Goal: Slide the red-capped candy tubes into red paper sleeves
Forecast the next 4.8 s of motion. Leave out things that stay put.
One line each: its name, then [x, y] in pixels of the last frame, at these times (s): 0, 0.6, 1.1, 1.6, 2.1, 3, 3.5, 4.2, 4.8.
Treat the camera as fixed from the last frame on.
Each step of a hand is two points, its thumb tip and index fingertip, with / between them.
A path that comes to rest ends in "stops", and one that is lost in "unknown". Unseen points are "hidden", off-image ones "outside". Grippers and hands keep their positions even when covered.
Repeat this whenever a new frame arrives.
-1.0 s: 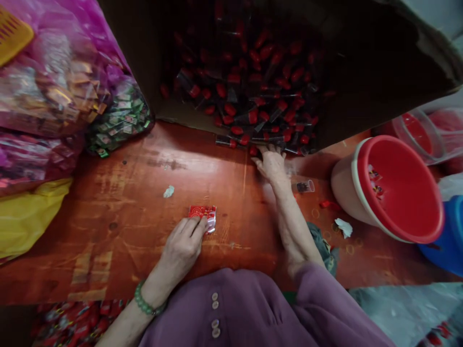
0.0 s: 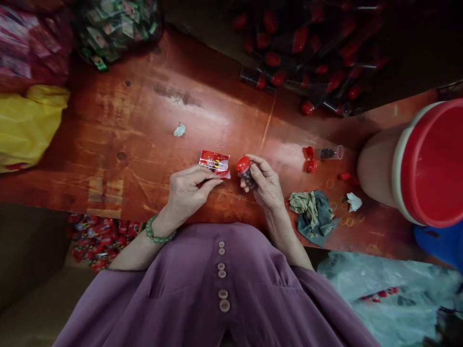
red-capped candy tube: [246, 171] [234, 180] [234, 194] [236, 203] [227, 185] [214, 175] [212, 173] [138, 227] hidden
red printed sleeve: [217, 173] [215, 181] [217, 193] [220, 198] [207, 177] [192, 161] [198, 162] [125, 225] hidden
stack of red printed sleeves: [214, 162] [214, 162] [214, 162] [214, 162] [214, 162] [214, 162] [214, 162] [210, 172] [209, 172]
left hand: [222, 179]/[222, 180] [224, 187]/[222, 185] [227, 196]/[229, 198] [234, 204]/[229, 207] [221, 187]/[221, 183] [208, 168]/[211, 169] [205, 166]/[209, 169] [144, 230]/[145, 222] [218, 189]/[210, 154]
right hand: [251, 165]/[245, 156] [237, 188]/[230, 174] [233, 202]/[219, 190] [229, 209]/[221, 199] [224, 188]/[221, 175] [218, 187]/[213, 167] [214, 183]/[212, 165] [212, 200]/[213, 186] [220, 179]/[212, 169]

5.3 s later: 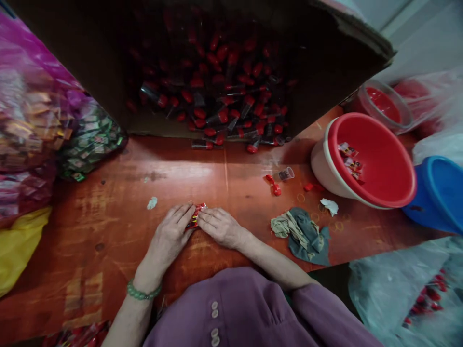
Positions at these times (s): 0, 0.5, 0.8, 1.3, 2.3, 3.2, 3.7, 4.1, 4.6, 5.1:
red-capped candy tube: [223, 135] [223, 135] [223, 135] [212, 141] [222, 197] [225, 215] [224, 221] [227, 223] [221, 226] [218, 234]
red printed sleeve: [198, 214] [200, 207] [199, 208] [199, 209] [194, 211] [200, 226] [201, 228] [201, 229] [199, 233] [197, 238]
left hand: [191, 222]/[198, 208] [197, 222]/[207, 215] [201, 217]/[205, 217] [199, 214]/[203, 217] [203, 215]/[201, 217] [208, 229]/[205, 228] [209, 231]/[207, 231] [208, 232]/[205, 232] [208, 236]/[205, 235] [212, 240]/[214, 236]
right hand: [204, 227]/[196, 222] [211, 221]/[205, 220] [220, 155]/[212, 154] [211, 143]/[208, 140] [223, 201]/[219, 187] [223, 221]/[217, 208] [222, 227]/[216, 221] [226, 226]/[220, 221] [221, 232]/[214, 226] [217, 240]/[202, 234]

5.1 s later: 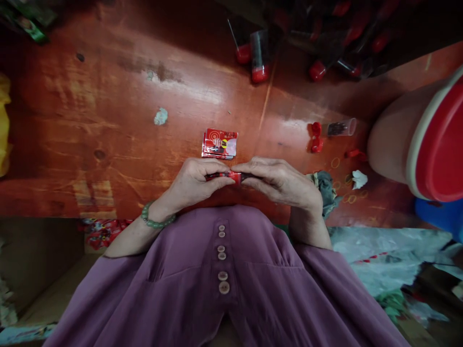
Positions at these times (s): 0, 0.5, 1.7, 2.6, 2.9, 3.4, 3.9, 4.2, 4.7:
red-capped candy tube: [242, 176] [241, 175] [228, 165] [222, 161] [221, 157] [220, 153] [221, 149] stops
red printed sleeve: [223, 175] [218, 171] [197, 153] [193, 143] [194, 139] [195, 131] [193, 126] [191, 126] [207, 110]
left hand: [236, 181]/[237, 177] [235, 177]/[235, 171] [216, 158]/[214, 157] [218, 154]/[217, 154] [209, 154]/[211, 149] [215, 146]/[213, 142] [212, 141]/[216, 146] [211, 141]/[213, 143] [195, 134]/[214, 155]
right hand: [242, 183]/[226, 171] [238, 183]/[226, 168] [226, 173]/[222, 158] [218, 171]/[211, 148] [223, 169]/[215, 144] [219, 167]/[212, 136] [217, 160]/[214, 131] [217, 161]/[212, 133] [226, 152]/[216, 124]

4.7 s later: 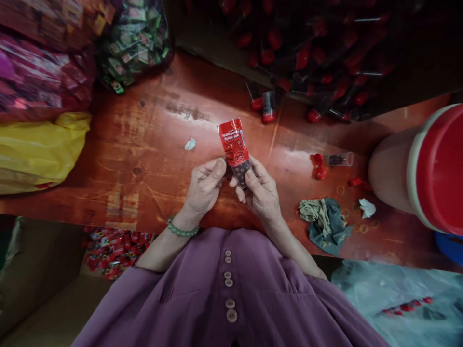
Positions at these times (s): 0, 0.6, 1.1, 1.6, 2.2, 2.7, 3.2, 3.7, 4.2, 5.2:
red-capped candy tube: [242, 171] [238, 165] [234, 164] [230, 166] [237, 164] [232, 164] [232, 160] [229, 161] stops
red printed sleeve: [233, 142] [234, 136] [228, 138] [222, 139] [231, 137] [225, 138] [224, 133] [221, 135] [220, 133] [219, 137]
left hand: [228, 159]/[236, 175] [226, 162]/[225, 152] [219, 166]/[225, 159] [215, 165]/[220, 165] [212, 167]/[215, 175] [226, 151]/[231, 154] [215, 159]/[219, 150] [214, 161]/[220, 149] [212, 160]/[219, 153] [217, 165]/[221, 157]
right hand: [246, 173]/[237, 151] [241, 166]/[235, 147] [235, 167]/[232, 146] [233, 169]/[227, 150] [240, 165]/[233, 153] [234, 167]/[230, 149] [234, 162]/[228, 148] [231, 163]/[226, 148] [229, 163]/[223, 147] [231, 165]/[226, 150]

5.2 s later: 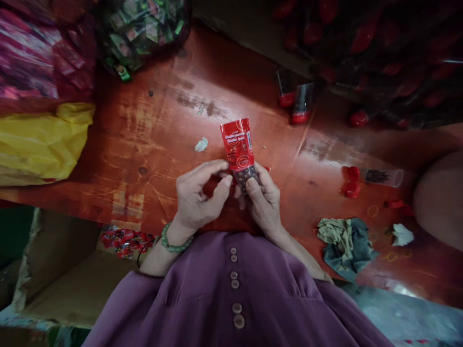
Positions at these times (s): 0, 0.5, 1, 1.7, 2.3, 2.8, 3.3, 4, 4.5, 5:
red-capped candy tube: [245, 174] [242, 174] [245, 173] [247, 173] [243, 181] [251, 180] [245, 205] [252, 207] [242, 204] [237, 195]
red printed sleeve: [237, 145] [234, 145] [238, 143] [245, 138] [233, 150] [245, 146] [229, 178] [240, 180] [228, 176] [212, 173]
left hand: [231, 179]/[237, 170] [231, 166]/[231, 170] [226, 167]/[230, 175] [230, 172]/[231, 182] [239, 167]/[253, 160] [249, 173]/[251, 180] [251, 215]/[261, 198] [255, 240]/[269, 205] [245, 227]/[255, 202] [236, 218]/[237, 188]
right hand: [248, 181]/[244, 161] [244, 180]/[240, 159] [246, 179]/[244, 157] [247, 178]/[243, 159] [247, 183]/[237, 179] [242, 184]/[246, 173] [240, 216]/[235, 204] [245, 218]/[239, 208] [237, 216]/[233, 207] [229, 207]/[230, 198]

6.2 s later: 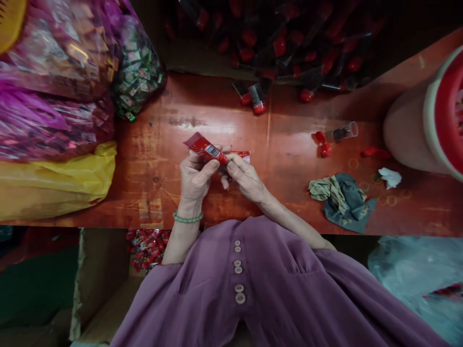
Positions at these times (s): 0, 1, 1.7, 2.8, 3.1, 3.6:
red printed sleeve: [205, 148] [213, 135] [215, 132] [216, 134] [220, 136] [215, 145]
left hand: [220, 162]/[219, 151] [211, 161]/[215, 150] [213, 154]/[213, 162] [224, 152]/[214, 162] [223, 153]/[214, 158] [219, 160]/[212, 163]
right hand: [227, 164]/[217, 166] [233, 144]/[222, 163] [228, 148]/[221, 164] [238, 143]/[223, 158] [239, 145]/[228, 161] [233, 150]/[224, 145]

